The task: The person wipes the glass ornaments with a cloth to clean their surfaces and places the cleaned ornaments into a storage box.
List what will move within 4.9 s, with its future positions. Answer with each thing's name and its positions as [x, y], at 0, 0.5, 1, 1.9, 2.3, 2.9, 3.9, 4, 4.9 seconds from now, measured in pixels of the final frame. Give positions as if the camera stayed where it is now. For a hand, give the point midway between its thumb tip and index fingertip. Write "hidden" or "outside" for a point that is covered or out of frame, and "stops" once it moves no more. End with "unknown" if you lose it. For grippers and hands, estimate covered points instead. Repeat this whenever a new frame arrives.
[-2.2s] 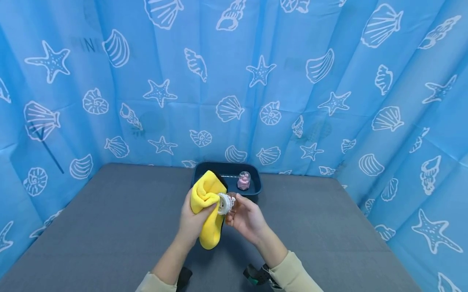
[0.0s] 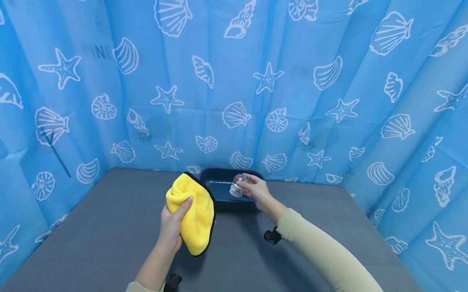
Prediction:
yellow cloth with black trim: [193, 213] [192, 214] [191, 214] [183, 211] [173, 209] [161, 208] [152, 209] stops
left hand: [192, 196] [190, 197] [189, 198] [182, 195] [169, 193] [155, 191] [143, 193] stops
right hand: [245, 179] [237, 180] [237, 181] [238, 180] [242, 179] [238, 188] [216, 210] [214, 212] [202, 222]

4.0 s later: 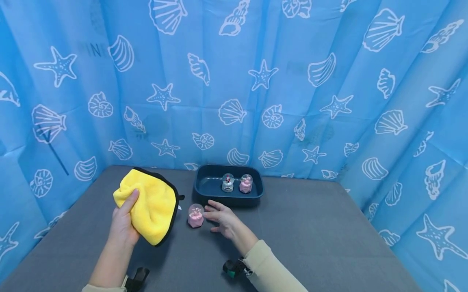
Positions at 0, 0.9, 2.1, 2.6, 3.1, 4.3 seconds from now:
yellow cloth with black trim: [150, 205] [148, 206] [165, 206] [175, 204] [186, 206] [192, 207]
snow globe with pink base: [195, 216] [195, 216] [209, 208] [212, 201] [214, 197] [207, 205]
left hand: [140, 190] [140, 189] [159, 188] [165, 186] [179, 188] [190, 188]
right hand: [210, 208] [199, 218] [210, 209] [212, 199] [217, 198] [209, 202]

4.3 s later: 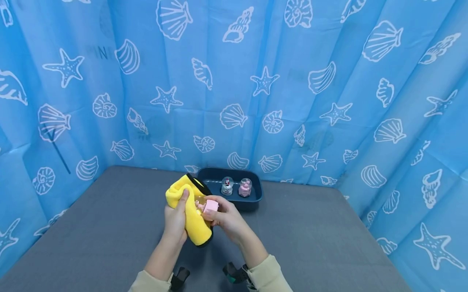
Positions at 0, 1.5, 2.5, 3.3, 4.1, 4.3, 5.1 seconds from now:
snow globe with pink base: [207, 207] [215, 205] [209, 211] [216, 202] [212, 202] [213, 199] [216, 203]
left hand: [190, 190] [204, 194] [193, 194] [201, 199] stops
right hand: [208, 204] [217, 199] [214, 207] [221, 201] [220, 204] [219, 203] [220, 199]

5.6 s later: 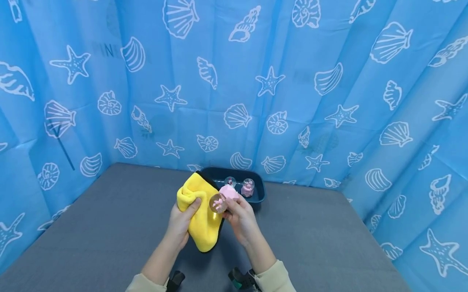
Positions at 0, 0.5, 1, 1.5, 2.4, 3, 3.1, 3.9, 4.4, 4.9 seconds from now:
snow globe with pink base: [224, 199] [219, 200] [218, 208] [220, 211] [216, 211] [218, 208] [218, 209] [221, 208] [217, 209] [215, 208]
right hand: [229, 196] [224, 198] [218, 203] [223, 205] [220, 203] [218, 205] [217, 206] [221, 209] [214, 208] [215, 206]

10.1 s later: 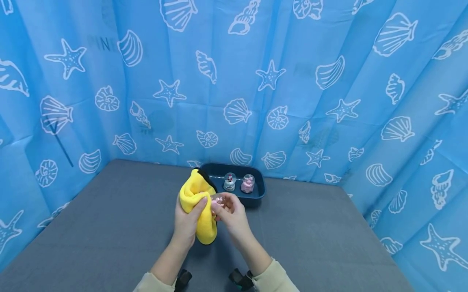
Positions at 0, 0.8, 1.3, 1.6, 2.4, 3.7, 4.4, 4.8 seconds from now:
yellow cloth with black trim: [200, 205] [202, 208] [201, 209] [200, 208] [202, 212] [202, 213] [187, 211] [179, 211]
snow globe with pink base: [216, 201] [218, 201] [217, 200] [220, 202] [222, 205] [222, 202] [220, 193] [220, 182]
left hand: [204, 193] [205, 194] [203, 194] [206, 194] [210, 197] [208, 199] [185, 193] [176, 191]
right hand: [219, 199] [220, 198] [225, 194] [229, 195] [230, 198] [231, 194] [226, 183] [225, 174]

